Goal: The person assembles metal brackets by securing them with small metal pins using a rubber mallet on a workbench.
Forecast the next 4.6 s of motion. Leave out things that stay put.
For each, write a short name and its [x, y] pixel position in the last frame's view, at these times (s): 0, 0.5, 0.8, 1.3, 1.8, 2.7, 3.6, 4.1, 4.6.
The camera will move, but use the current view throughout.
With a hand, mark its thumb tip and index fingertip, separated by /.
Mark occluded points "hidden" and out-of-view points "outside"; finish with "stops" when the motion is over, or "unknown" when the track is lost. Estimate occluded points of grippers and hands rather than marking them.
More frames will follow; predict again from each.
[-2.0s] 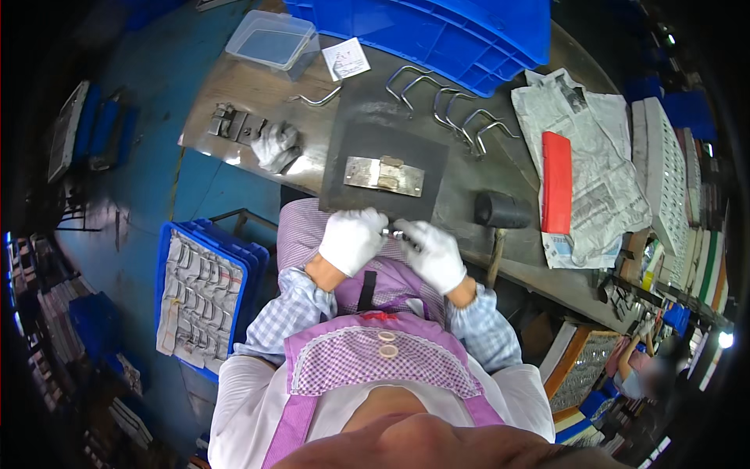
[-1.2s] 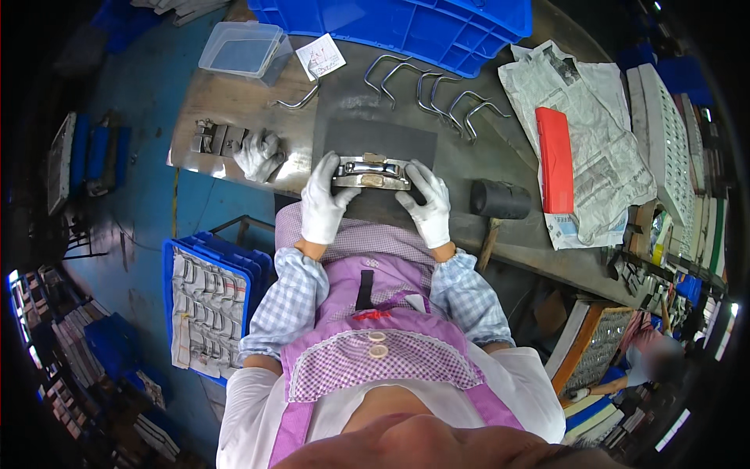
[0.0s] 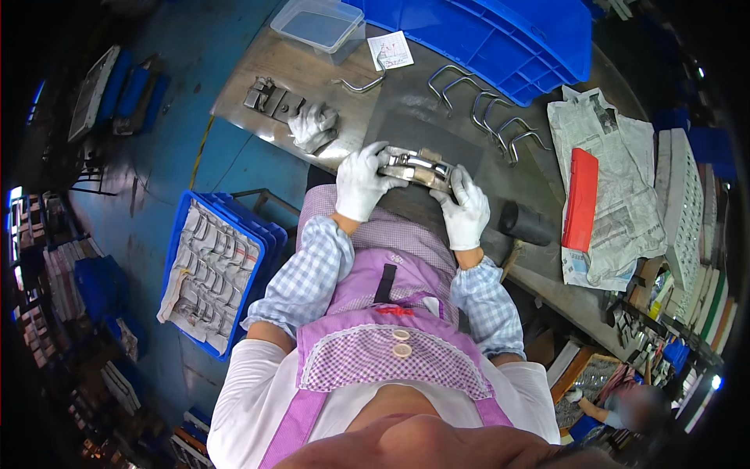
black rubber mallet: [525, 227] [525, 227] [526, 229] [468, 233] [533, 224] stops
chrome U-shaped handle: [420, 162] [420, 202] [390, 216] [410, 196] [427, 215] [423, 149] [414, 165] [362, 92] hidden
chrome U-shaped handle: [439, 72] [439, 72] [439, 72] [439, 72] [439, 72] [439, 72] [439, 72] [439, 72] [420, 62]
left hand: [403, 179]/[387, 150] [410, 215]/[409, 190] [384, 224]/[368, 219] [405, 200]/[401, 197] [412, 216]/[414, 207] [404, 176]/[385, 141] [398, 175]/[387, 147] [378, 92]/[360, 85] [391, 63]/[387, 55]
right hand: [436, 191]/[455, 170] [432, 212]/[427, 197] [512, 254]/[531, 255] [477, 258]/[484, 225] [436, 227]/[439, 208] [429, 191]/[450, 167] [433, 187]/[439, 159] [542, 224]/[554, 210] [523, 245]/[541, 232]

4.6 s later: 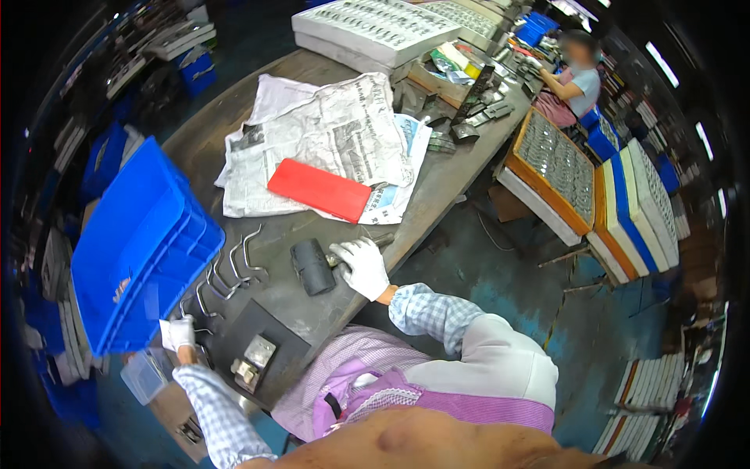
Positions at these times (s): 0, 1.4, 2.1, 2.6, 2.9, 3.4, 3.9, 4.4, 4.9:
curved metal gauge fixture: [253, 363] [253, 363] [253, 363] [245, 350] [242, 346] [243, 345] [257, 355] stops
chrome U-shaped handle: [184, 305] [289, 372] [240, 358] [218, 344] [211, 338] [211, 339] [240, 360] [239, 363] [261, 407]
left hand: [186, 317]/[180, 315] [304, 373]/[297, 378] [271, 364]/[233, 366] [252, 359]/[234, 363] [247, 353]/[230, 356] [244, 352]/[234, 361] [264, 366]/[238, 369] [265, 373]/[234, 375] [281, 398]/[273, 404]
right hand: [348, 266]/[336, 247] [311, 334]/[285, 324] [279, 332]/[265, 320] [268, 340]/[254, 319] [259, 334]/[250, 312] [260, 338]/[250, 312] [281, 342]/[261, 325] [277, 343]/[259, 324] [340, 266]/[334, 244]

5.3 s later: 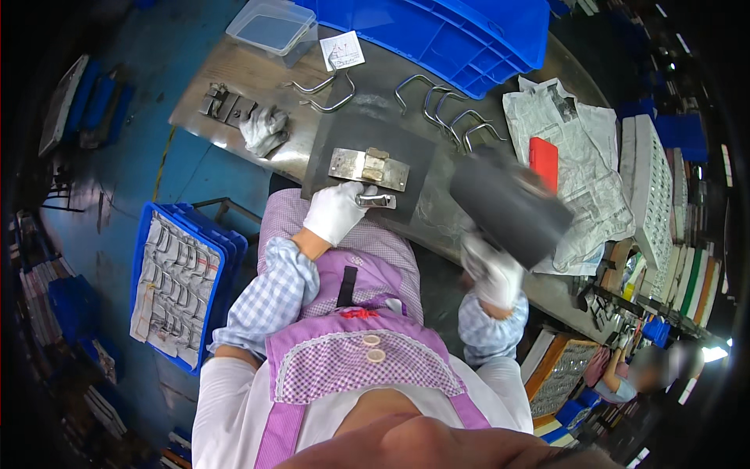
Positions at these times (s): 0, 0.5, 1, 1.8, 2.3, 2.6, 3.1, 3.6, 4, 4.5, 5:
black rubber mallet: [510, 211] [480, 204] stops
curved metal gauge fixture: [369, 169] [369, 169] [369, 169] [369, 169] [369, 172] [372, 156] [378, 153] [369, 167] stops
chrome U-shaped handle: [343, 101] [343, 101] [343, 101] [343, 101] [343, 101] [343, 101] [343, 101] [343, 101] [319, 90] [279, 74] [148, 299]
chrome U-shaped handle: [375, 200] [396, 212] [373, 163] [372, 163] [369, 164] [379, 124] [384, 121] [376, 154] [328, 118] [267, 76] [145, 303]
chrome U-shaped handle: [313, 89] [313, 89] [313, 89] [313, 89] [313, 89] [313, 89] [313, 89] [313, 89] [289, 84] [244, 77] [144, 297]
left hand: [371, 203]/[357, 202] [384, 221]/[376, 212] [352, 182]/[337, 145] [356, 185]/[338, 146] [351, 177]/[335, 147] [356, 159]/[339, 137] [361, 161]/[340, 139] [377, 170]/[368, 136] [359, 86]/[356, 81] [283, 103]/[277, 94] [151, 313]/[148, 307]
right hand: [457, 240]/[457, 228] [493, 232]/[497, 217] [390, 182]/[395, 164] [391, 192]/[403, 169] [385, 193]/[403, 168] [389, 172]/[408, 152] [394, 172]/[411, 152] [391, 156]/[376, 137] [379, 103]/[368, 94] [378, 86]/[368, 79] [336, 72]/[334, 61]

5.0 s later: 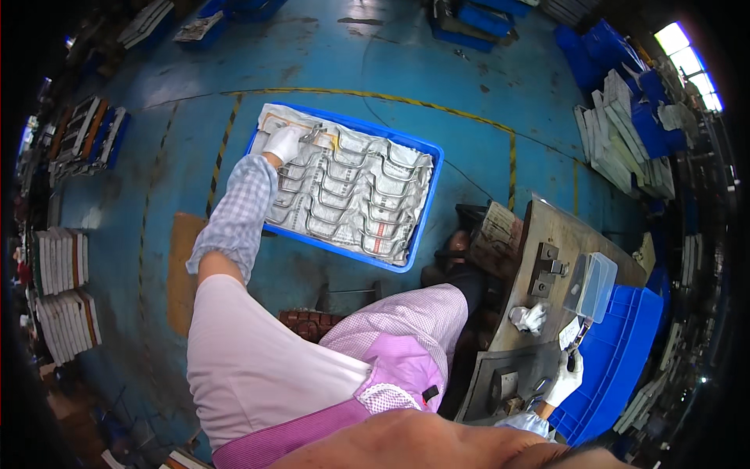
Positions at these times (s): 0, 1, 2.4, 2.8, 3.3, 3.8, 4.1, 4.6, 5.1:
chrome U-shaped handle: [549, 371] [549, 371] [549, 371] [549, 371] [549, 371] [551, 368] [564, 356] [572, 383] [519, 367]
left hand: [300, 143]/[306, 136] [328, 135]/[326, 131] [277, 130]/[277, 115] [318, 117]/[312, 102] [544, 351]/[556, 345] [545, 358]/[552, 349] [561, 343]/[562, 334] [556, 372]/[552, 369] [510, 363]/[503, 356]
right hand: [565, 356]/[572, 350] [545, 346]/[552, 338] [456, 335]/[459, 326] [442, 342]/[444, 335] [466, 390]/[477, 387] [483, 378]/[513, 389] [486, 377]/[514, 390] [497, 416]/[512, 419] [460, 438]/[467, 450]

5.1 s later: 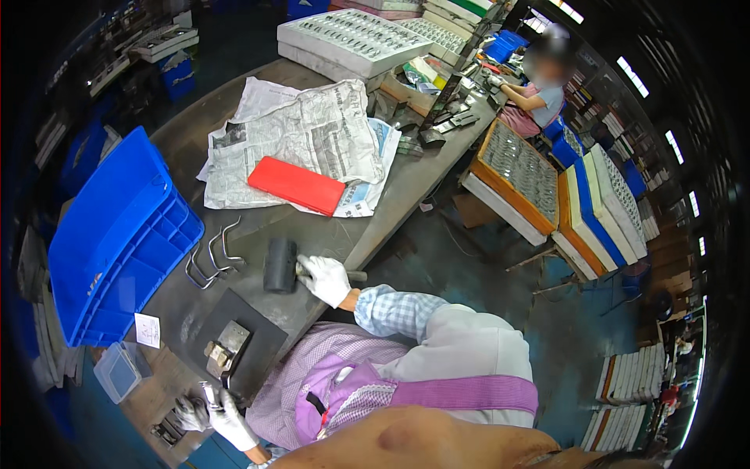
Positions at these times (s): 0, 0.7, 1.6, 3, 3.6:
black rubber mallet: [282, 266] [281, 274] [199, 314] [274, 272] [274, 272]
chrome U-shaped handle: [211, 394] [206, 346] [251, 361] [272, 364] [231, 341]
left hand: [219, 392]/[225, 394] [206, 341]/[216, 348] [250, 366]/[250, 369] [270, 376]/[263, 377] [245, 363]/[208, 367]
right hand: [302, 280]/[301, 257] [303, 285]/[299, 263] [234, 364]/[211, 342] [273, 365]/[252, 364] [247, 322]/[237, 312]

